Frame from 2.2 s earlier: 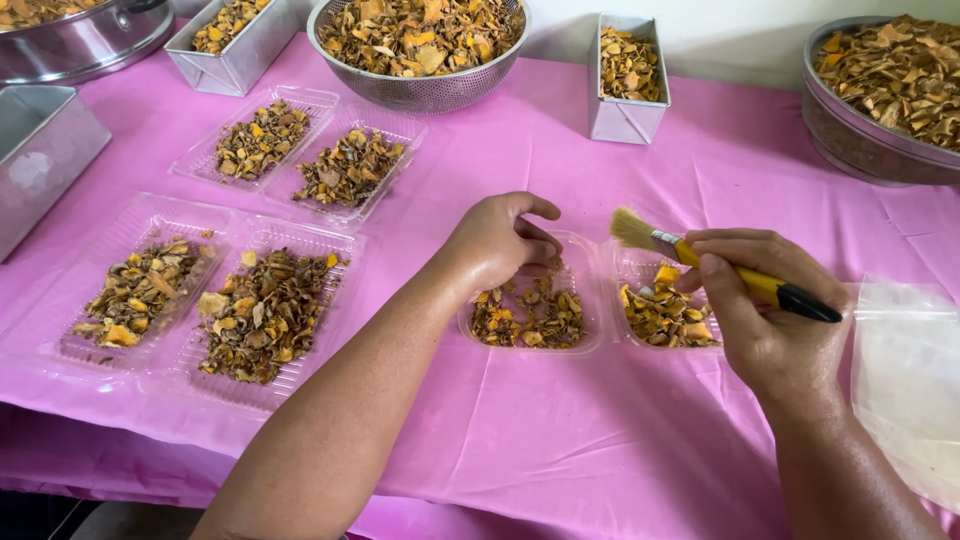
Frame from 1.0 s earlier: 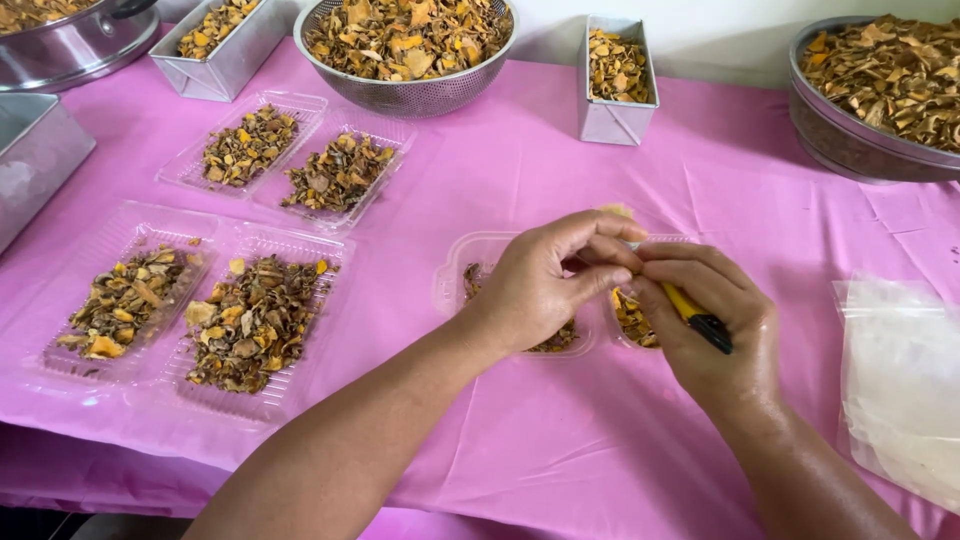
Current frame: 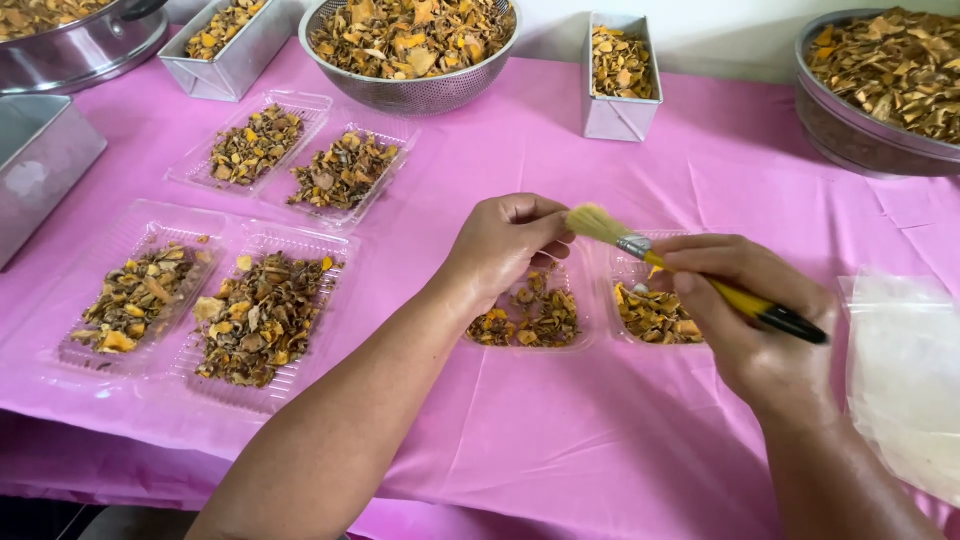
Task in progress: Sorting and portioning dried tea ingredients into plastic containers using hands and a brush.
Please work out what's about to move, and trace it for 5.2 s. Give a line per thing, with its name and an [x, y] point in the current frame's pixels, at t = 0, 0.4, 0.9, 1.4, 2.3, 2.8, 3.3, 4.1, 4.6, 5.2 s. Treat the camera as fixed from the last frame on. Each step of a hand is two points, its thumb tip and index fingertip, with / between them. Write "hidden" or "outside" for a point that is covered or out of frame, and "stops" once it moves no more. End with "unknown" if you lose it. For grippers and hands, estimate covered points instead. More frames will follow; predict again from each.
yellow and black paintbrush: [693, 273] [751, 237] [761, 238] [726, 256] [696, 272] [654, 287] [686, 260] [662, 260] [677, 281] [768, 236]
small dried tea piece: [571, 224] [626, 266] hidden hidden hidden hidden hidden hidden hidden hidden
small dried tea piece: hidden hidden hidden hidden [546, 243] [559, 236] [574, 228] [629, 271] [580, 230] [594, 255]
left hand: [570, 220]/[573, 223] [623, 269]/[616, 269] [553, 284]/[563, 285] [541, 291]/[550, 291] [536, 243]/[552, 225] [547, 242]/[561, 203] [568, 234]/[575, 180] [623, 271]/[628, 262] [575, 239]/[580, 232] [591, 254]/[592, 254]
right hand: [680, 266]/[668, 261] [739, 233]/[724, 226] [749, 232]/[732, 227] [712, 245]/[701, 242] [684, 266]/[670, 268] [638, 285]/[626, 281] [662, 261]/[656, 253] [645, 271]/[636, 279] [668, 277]/[658, 274] [757, 225]/[744, 220]

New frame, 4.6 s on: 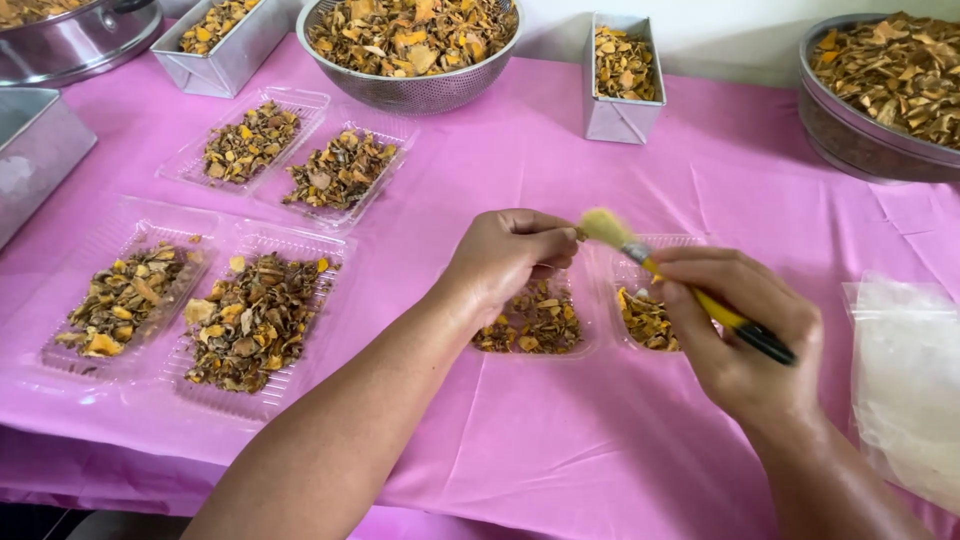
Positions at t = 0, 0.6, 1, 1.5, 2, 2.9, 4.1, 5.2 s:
yellow and black paintbrush: [682, 287] [775, 241] [756, 227] [752, 230] [732, 245] [651, 276] [703, 271] [756, 239]
small dried tea piece: [581, 233] [594, 259] hidden hidden hidden hidden hidden hidden
small dried tea piece: hidden hidden hidden hidden hidden [599, 272] [570, 235] hidden
left hand: [575, 242]/[580, 235] [591, 258]/[592, 258] [605, 273]/[633, 272] [519, 301]/[534, 305] [539, 273]/[550, 268] [592, 281]/[609, 233] [561, 250]/[560, 251] [528, 326]/[540, 330]
right hand: [673, 282]/[663, 280] [763, 230]/[750, 224] [743, 227]/[733, 217] [734, 229]/[725, 222] [704, 246]/[699, 240] [631, 288]/[627, 266] [679, 275]/[667, 272] [748, 236]/[733, 230]

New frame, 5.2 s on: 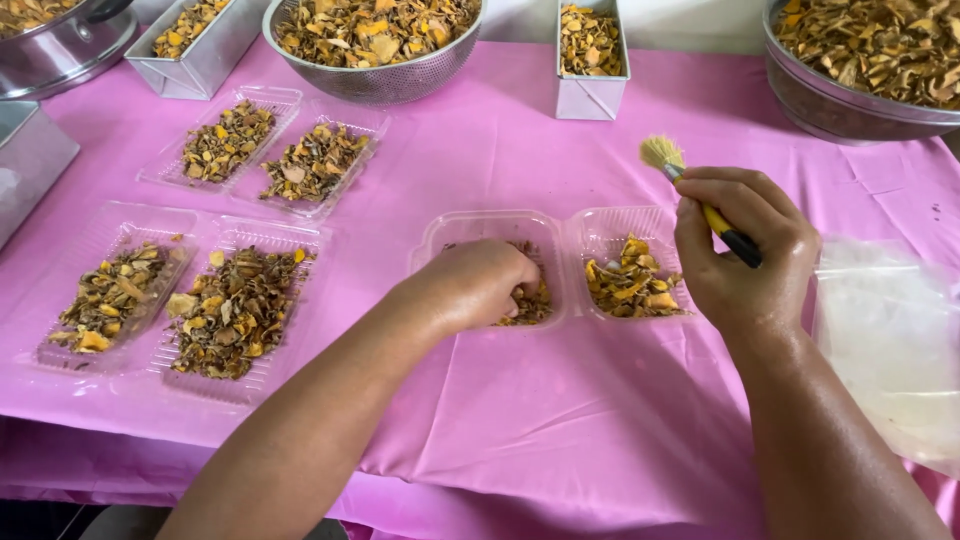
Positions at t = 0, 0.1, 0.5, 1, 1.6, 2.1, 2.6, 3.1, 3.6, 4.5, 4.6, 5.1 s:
yellow and black paintbrush: [701, 202] [694, 205] [660, 227] [617, 253] [655, 241] [653, 239] [734, 193] [710, 204] [668, 228] [650, 242] [662, 228] [678, 221]
small dried tea piece: hidden hidden hidden [516, 239] [529, 220] hidden hidden hidden hidden hidden hidden hidden
small dried tea piece: hidden hidden hidden hidden hidden hidden hidden hidden hidden [525, 226] [535, 223] [545, 223]
left hand: [499, 304]/[511, 306] [501, 305]/[508, 310] [495, 252]/[521, 246] [500, 236]/[515, 182] [479, 235]/[534, 165] [513, 221]/[532, 156] [592, 266]/[595, 267] [505, 288]/[513, 290] [524, 240]/[526, 248] [526, 227]/[534, 228] [526, 226]/[532, 225] [535, 227]/[541, 226]
right hand: [693, 200]/[677, 195] [687, 202]/[673, 196] [641, 222]/[632, 217] [604, 250]/[588, 247] [654, 245]/[644, 236] [653, 228]/[640, 218] [724, 178]/[712, 173] [698, 194]/[687, 186] [655, 220]/[642, 208] [643, 234]/[632, 224] [648, 222]/[641, 209] [676, 201]/[666, 203]

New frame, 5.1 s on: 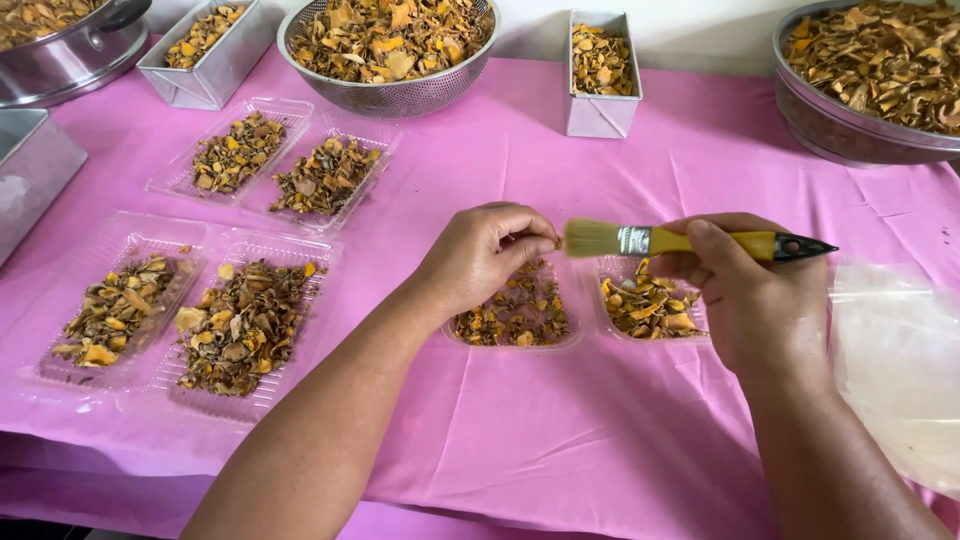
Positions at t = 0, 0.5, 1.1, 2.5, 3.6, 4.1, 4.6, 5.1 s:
yellow and black paintbrush: [696, 243] [749, 218] [719, 229] [660, 252] [678, 262] [762, 215] [758, 218] [718, 235]
small dried tea piece: hidden hidden hidden hidden [550, 231] [590, 243] hidden hidden
left hand: [549, 245]/[555, 243] [624, 275]/[625, 275] [505, 278]/[518, 271] [534, 242]/[539, 248] [546, 230]/[546, 233] [592, 242]/[589, 244] [526, 276]/[539, 280] [516, 299]/[523, 296]
right hand: [695, 223]/[683, 224] [744, 200]/[730, 200] [712, 212]/[702, 217] [652, 247]/[645, 238] [657, 261]/[647, 250] [752, 200]/[740, 197] [753, 204]/[734, 202] [711, 217]/[697, 213]

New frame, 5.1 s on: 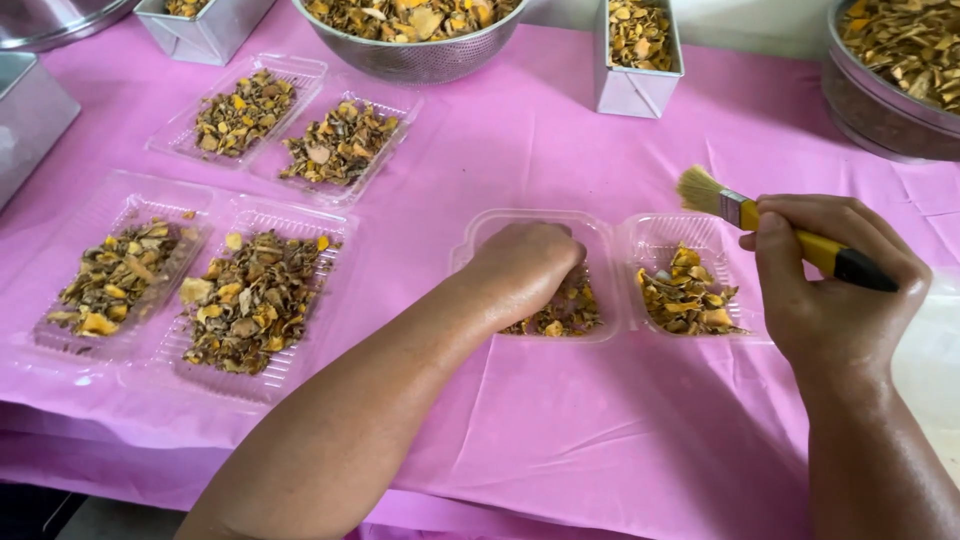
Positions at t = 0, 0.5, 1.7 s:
yellow and black paintbrush: [785, 233] [759, 256] [739, 253]
left hand: [544, 287]/[552, 285] [568, 237]/[588, 233] [585, 225]/[589, 220]
right hand: [777, 212]/[763, 207] [738, 235]/[727, 226] [726, 235]/[717, 225]

